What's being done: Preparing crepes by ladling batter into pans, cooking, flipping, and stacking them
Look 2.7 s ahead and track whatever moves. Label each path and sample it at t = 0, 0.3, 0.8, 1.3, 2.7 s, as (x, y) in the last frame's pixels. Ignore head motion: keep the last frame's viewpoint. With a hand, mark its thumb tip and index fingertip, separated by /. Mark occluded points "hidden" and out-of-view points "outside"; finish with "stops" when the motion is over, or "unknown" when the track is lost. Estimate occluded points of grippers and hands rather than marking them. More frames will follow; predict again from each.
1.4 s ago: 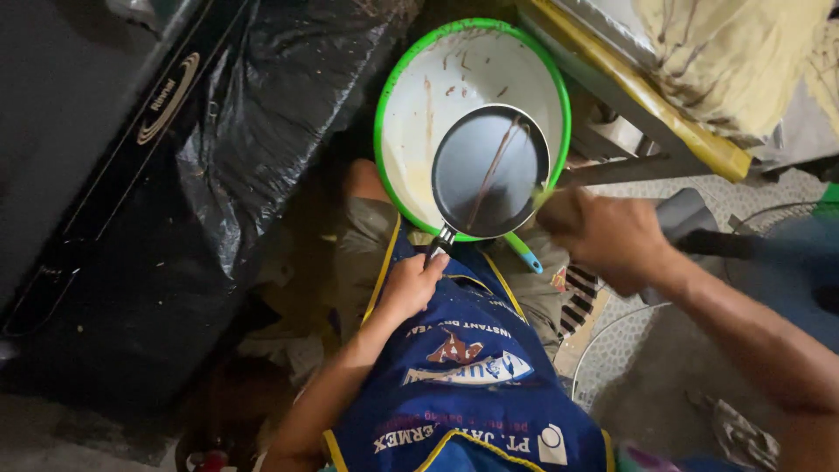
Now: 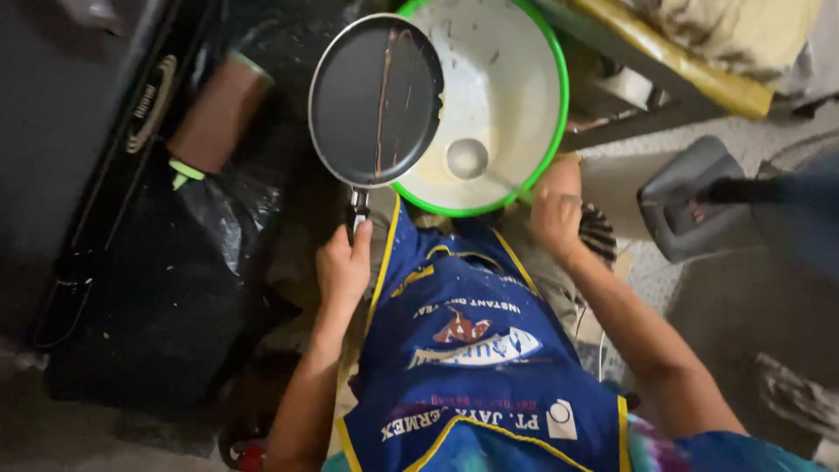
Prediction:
small black frying pan: (375, 102) (410, 110) (408, 107) (411, 102) (411, 40)
metal ladle with green handle: (496, 177) (510, 168) (515, 172) (516, 162) (492, 103)
left hand: (364, 225)/(356, 241) (378, 213)/(361, 233) (362, 199)/(341, 215) (380, 180)/(382, 205) (410, 180)/(419, 201)
right hand: (542, 207)/(543, 187) (540, 201)/(542, 193) (571, 211)/(570, 199) (595, 217)/(595, 193) (587, 203)/(579, 160)

